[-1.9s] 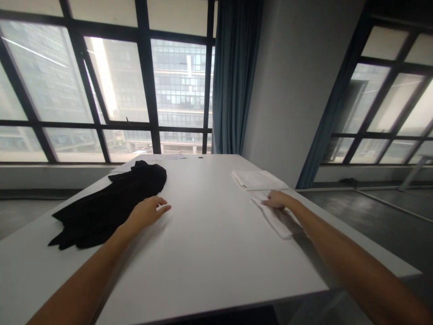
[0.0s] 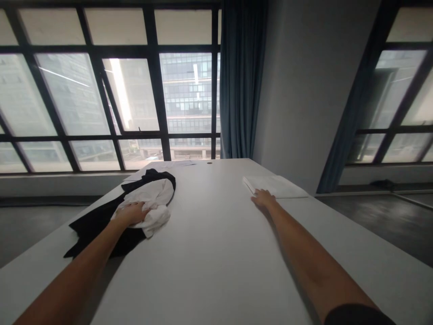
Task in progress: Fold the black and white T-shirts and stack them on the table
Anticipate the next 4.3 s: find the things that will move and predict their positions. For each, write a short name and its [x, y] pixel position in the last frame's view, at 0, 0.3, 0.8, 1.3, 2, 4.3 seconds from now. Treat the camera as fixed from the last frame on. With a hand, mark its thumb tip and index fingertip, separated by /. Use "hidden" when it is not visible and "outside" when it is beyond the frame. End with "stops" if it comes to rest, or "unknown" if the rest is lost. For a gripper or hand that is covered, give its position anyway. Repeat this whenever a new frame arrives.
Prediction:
white T-shirt: [276, 186] [271, 189] [250, 216] [181, 243] [176, 258] [257, 218]
left hand: [152, 208]/[147, 204] [170, 200]/[167, 197] [201, 211]/[201, 207] [190, 232]/[190, 227] [114, 207]/[103, 198] [212, 229]/[210, 230]
right hand: [250, 198]/[254, 194] [254, 197]/[253, 199] [264, 190]/[261, 190] [205, 168]/[211, 172] [237, 189]/[232, 190] unknown

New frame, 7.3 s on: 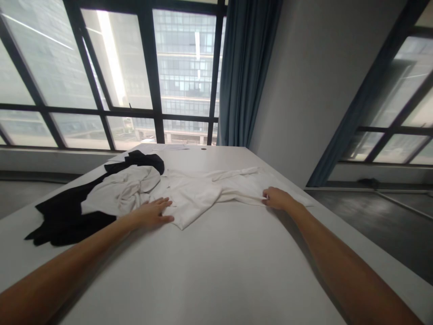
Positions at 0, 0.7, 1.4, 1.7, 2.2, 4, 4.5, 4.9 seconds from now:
white T-shirt: [216, 192] [222, 205] [205, 205] [197, 190] [207, 199] [219, 206] [218, 218] [207, 222]
left hand: [171, 219]/[171, 202] [155, 238]/[157, 226] [157, 221]/[150, 229] [153, 200]/[152, 205] [142, 226]/[148, 217] [152, 210]/[150, 205] [147, 236]/[151, 220] [172, 199]/[168, 199]
right hand: [264, 201]/[264, 198] [285, 222]/[288, 213] [212, 197]/[208, 195] [204, 168]/[205, 160] [254, 205]/[255, 195] [304, 206]/[304, 199] [313, 216]/[306, 207] [254, 187]/[248, 182]

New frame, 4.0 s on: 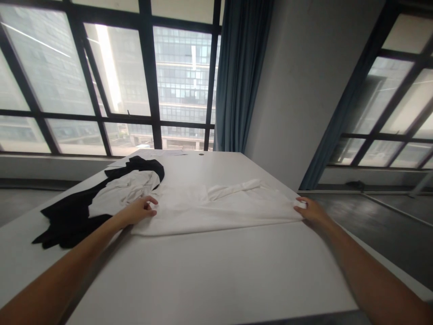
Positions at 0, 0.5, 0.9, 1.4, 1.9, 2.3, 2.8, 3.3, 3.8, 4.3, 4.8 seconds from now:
white T-shirt: [220, 208] [219, 219] [208, 223] [206, 224] [209, 222] [210, 220] [212, 215] [212, 215] [215, 212] [218, 209] [242, 206]
left hand: [158, 212]/[155, 207] [154, 236]/[157, 222] [175, 202]/[171, 202] [177, 197]/[177, 193] [176, 197]/[177, 194] [178, 201]/[175, 203] [170, 192]/[168, 194] [174, 189]/[173, 189] [186, 207]/[184, 200] [185, 229]/[191, 217] [188, 184]/[190, 183]
right hand: [296, 206]/[296, 200] [305, 215]/[299, 207] [251, 190]/[245, 185] [249, 187]/[244, 185] [276, 200]/[275, 198] [278, 199]/[275, 198] [284, 202]/[282, 200] [273, 206]/[273, 206] [274, 199]/[278, 199] [261, 201]/[258, 196] [260, 211]/[264, 212]

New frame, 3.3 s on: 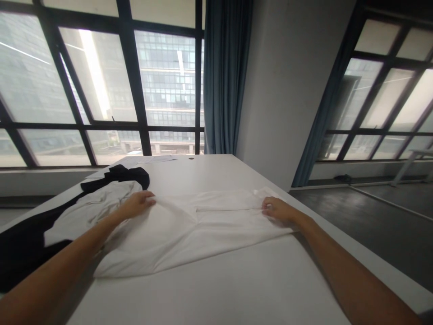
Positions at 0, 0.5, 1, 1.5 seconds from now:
white T-shirt: [200, 227] [202, 223] [206, 218] [232, 213]
left hand: [155, 200]/[155, 199] [169, 220]/[168, 211] [166, 247]/[174, 231] [174, 192]/[177, 190]
right hand: [264, 210]/[265, 211] [265, 203]/[270, 202] [252, 205]/[249, 200] [251, 218]/[256, 217]

